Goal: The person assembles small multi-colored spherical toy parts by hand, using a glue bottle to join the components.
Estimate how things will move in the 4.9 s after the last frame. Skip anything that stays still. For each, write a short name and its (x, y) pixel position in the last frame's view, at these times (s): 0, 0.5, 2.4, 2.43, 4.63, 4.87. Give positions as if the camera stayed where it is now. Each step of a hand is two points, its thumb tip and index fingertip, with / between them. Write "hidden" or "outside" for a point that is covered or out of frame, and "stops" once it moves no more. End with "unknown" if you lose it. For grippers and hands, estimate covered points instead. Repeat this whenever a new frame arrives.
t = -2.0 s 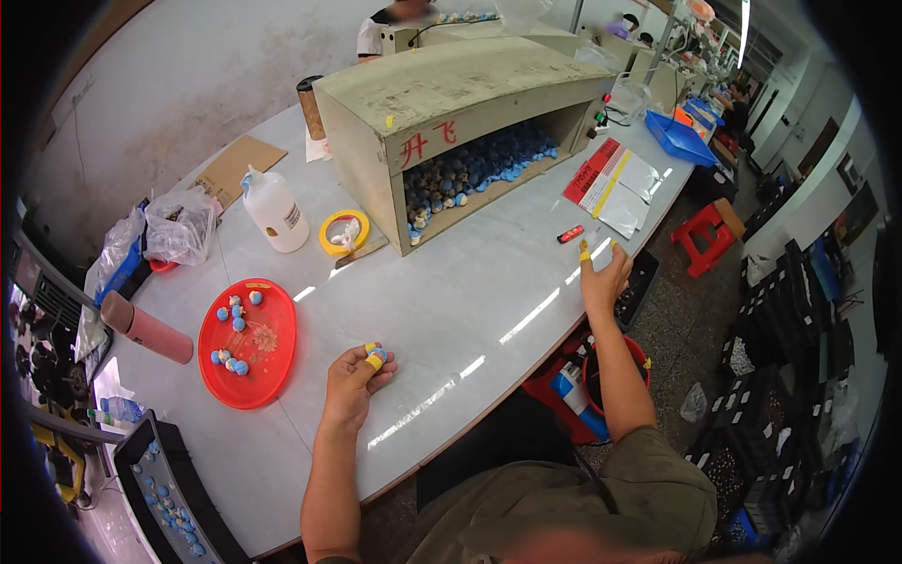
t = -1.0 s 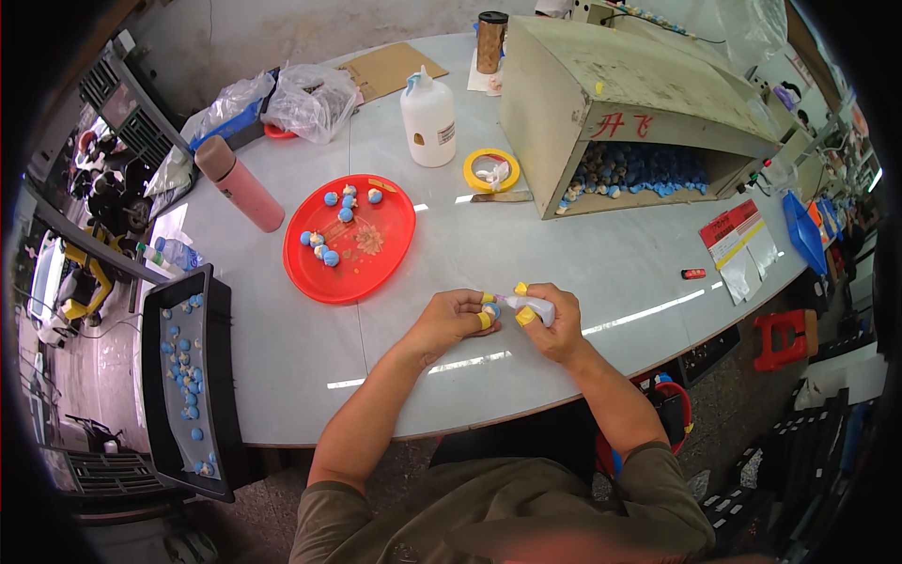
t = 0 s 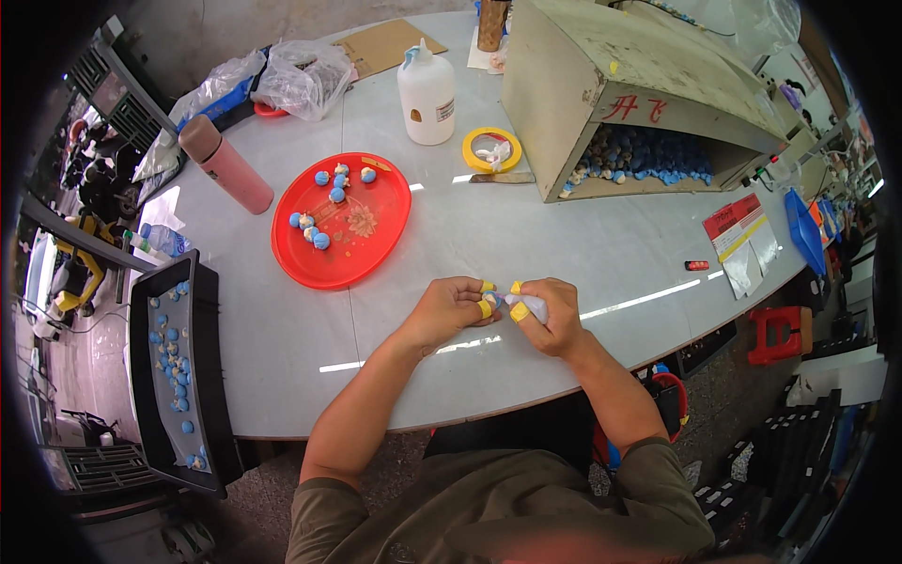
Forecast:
small translucent glue bottle: (530, 306) (523, 315) (710, 288) stops
blue and cream toy head: (490, 300) (485, 294) (485, 284) (487, 284) (479, 268) (482, 269)
left hand: (491, 303)/(496, 291) (487, 294)/(490, 286) (483, 288)/(484, 275) (485, 288)/(486, 274) (465, 265)/(471, 261) (472, 267)/(476, 259)
right hand: (518, 306)/(523, 292) (511, 312)/(519, 301) (691, 278)/(699, 276) (701, 281)/(708, 280) (494, 272)/(493, 253) (493, 275)/(495, 255)

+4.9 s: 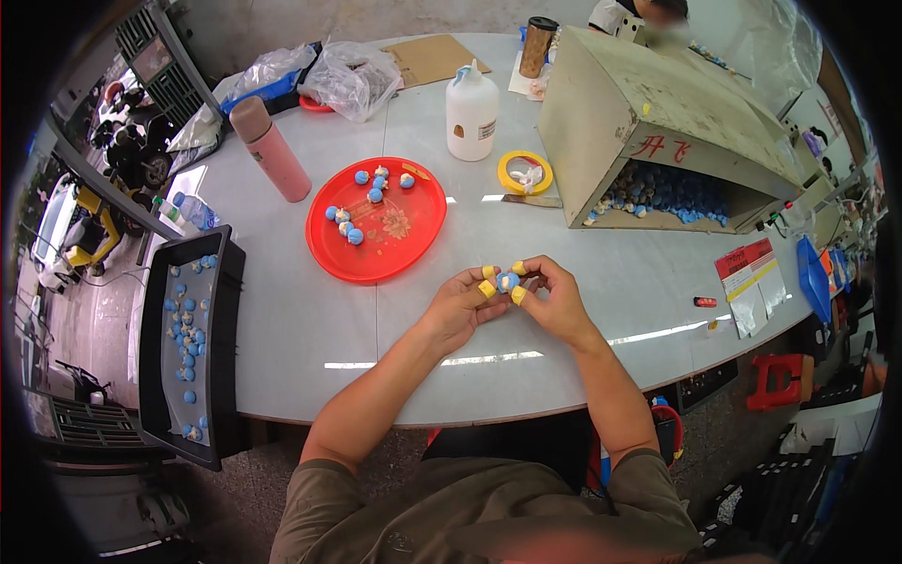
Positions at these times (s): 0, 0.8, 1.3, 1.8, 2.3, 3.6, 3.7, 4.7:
blue and cream toy head: (505, 282) (507, 291) (508, 289) (508, 291) (505, 291) (483, 284) (482, 284) (490, 287)
right hand: (514, 289)/(518, 270) (525, 296)/(520, 281) (522, 292)/(522, 278) (523, 296)/(521, 282) (518, 297)/(516, 282) (494, 275)/(497, 286) (495, 276)/(497, 286) (503, 280)/(502, 292)

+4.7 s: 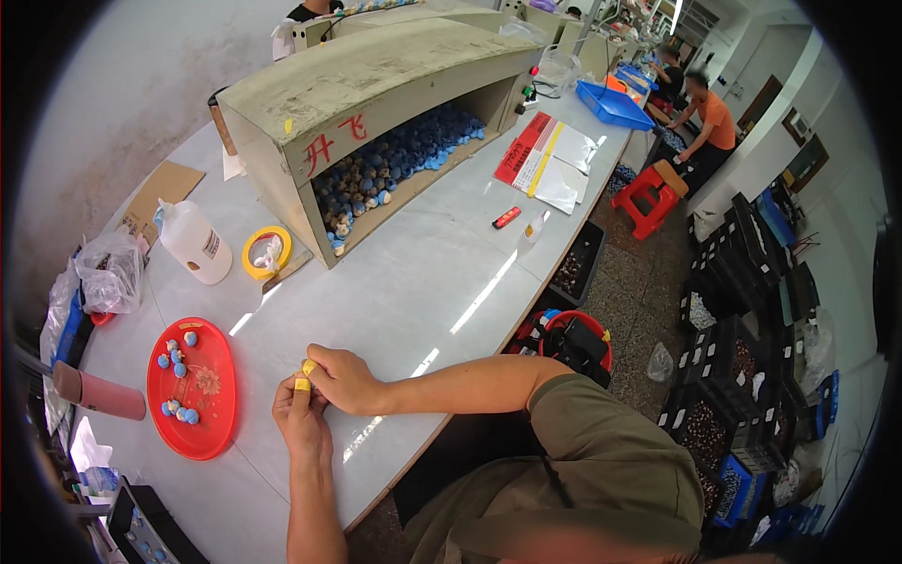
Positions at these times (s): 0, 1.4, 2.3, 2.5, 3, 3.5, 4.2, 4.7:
right hand: (309, 365)/(319, 372) (312, 360)/(323, 368) (315, 359)/(310, 357) (313, 357)/(310, 356) (318, 365)/(315, 362) (323, 368)/(321, 365) stops

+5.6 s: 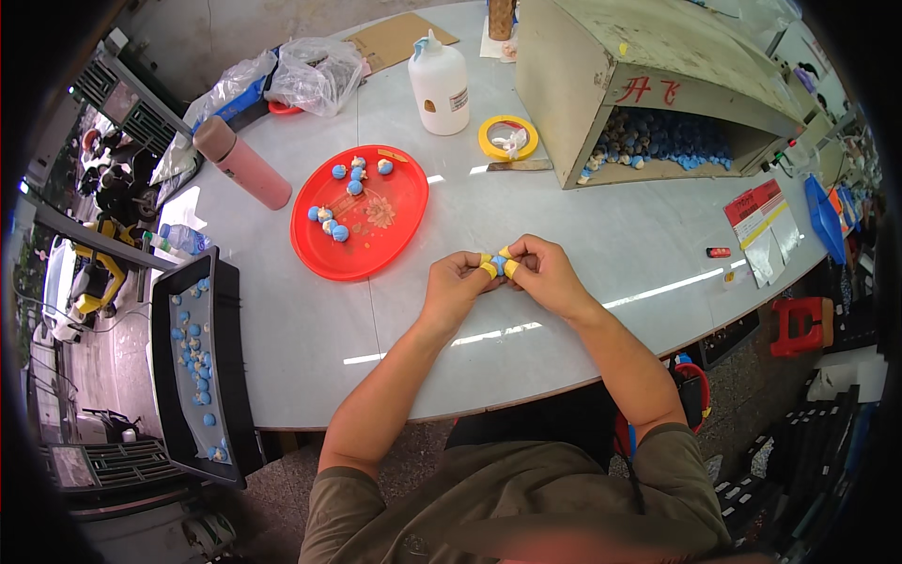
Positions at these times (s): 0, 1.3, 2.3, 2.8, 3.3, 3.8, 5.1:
small translucent glue bottle: (733, 275) (733, 275) (733, 275) (733, 275) (733, 275) (733, 275) (546, 274)
blue and cream toy head: (499, 265) (499, 266) (365, 217) stops
blue and cream toy head: hidden hidden hidden (629, 168) (499, 253) (486, 260) (498, 271)
left hand: (490, 264)/(495, 262) (494, 267)/(495, 264) (414, 224)/(436, 214) (455, 245)/(468, 238) (497, 278)/(493, 251) (485, 260)/(488, 250) (488, 268)/(502, 260)
right hand: (509, 266)/(507, 260) (509, 270)/(509, 262) (623, 211)/(623, 204) (628, 173)/(637, 162) (496, 265)/(500, 243) (708, 278)/(733, 284) (533, 276)/(534, 256)

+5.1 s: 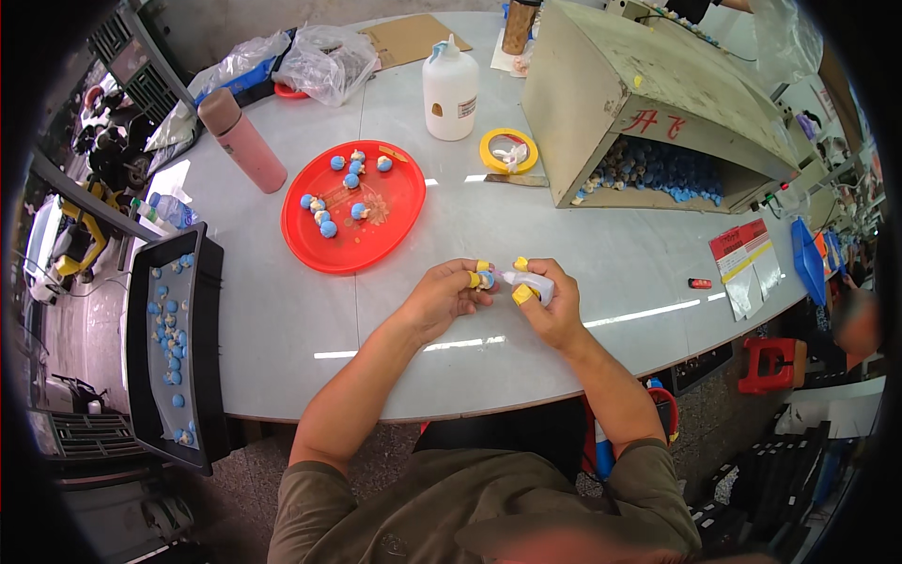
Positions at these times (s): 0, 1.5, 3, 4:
small translucent glue bottle: (533, 286) (528, 297) (528, 304) (538, 297)
left hand: (476, 275)/(489, 268) (492, 294)/(496, 285) (490, 290)/(493, 281) (489, 287)/(490, 280)
right hand: (519, 287)/(523, 268) (516, 301)/(520, 283) (515, 303)/(521, 288) (525, 297)/(530, 279)

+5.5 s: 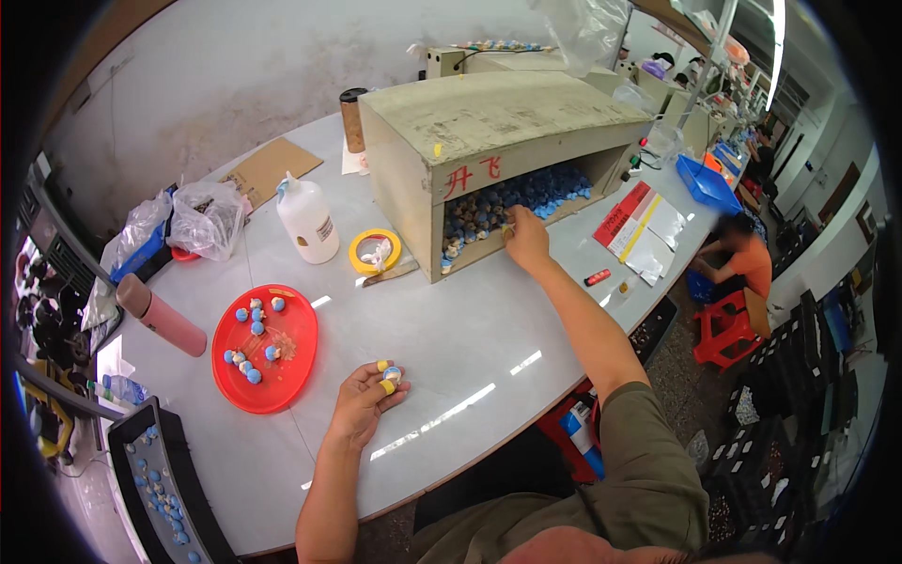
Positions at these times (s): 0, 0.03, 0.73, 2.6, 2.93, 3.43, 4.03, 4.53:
right hand: (514, 229)/(514, 217) (510, 226)/(509, 214) (398, 352)/(389, 338) (415, 360)/(404, 349) (416, 362)/(404, 351) (405, 364)/(406, 359) (401, 359)/(413, 369) (406, 362)/(415, 371)

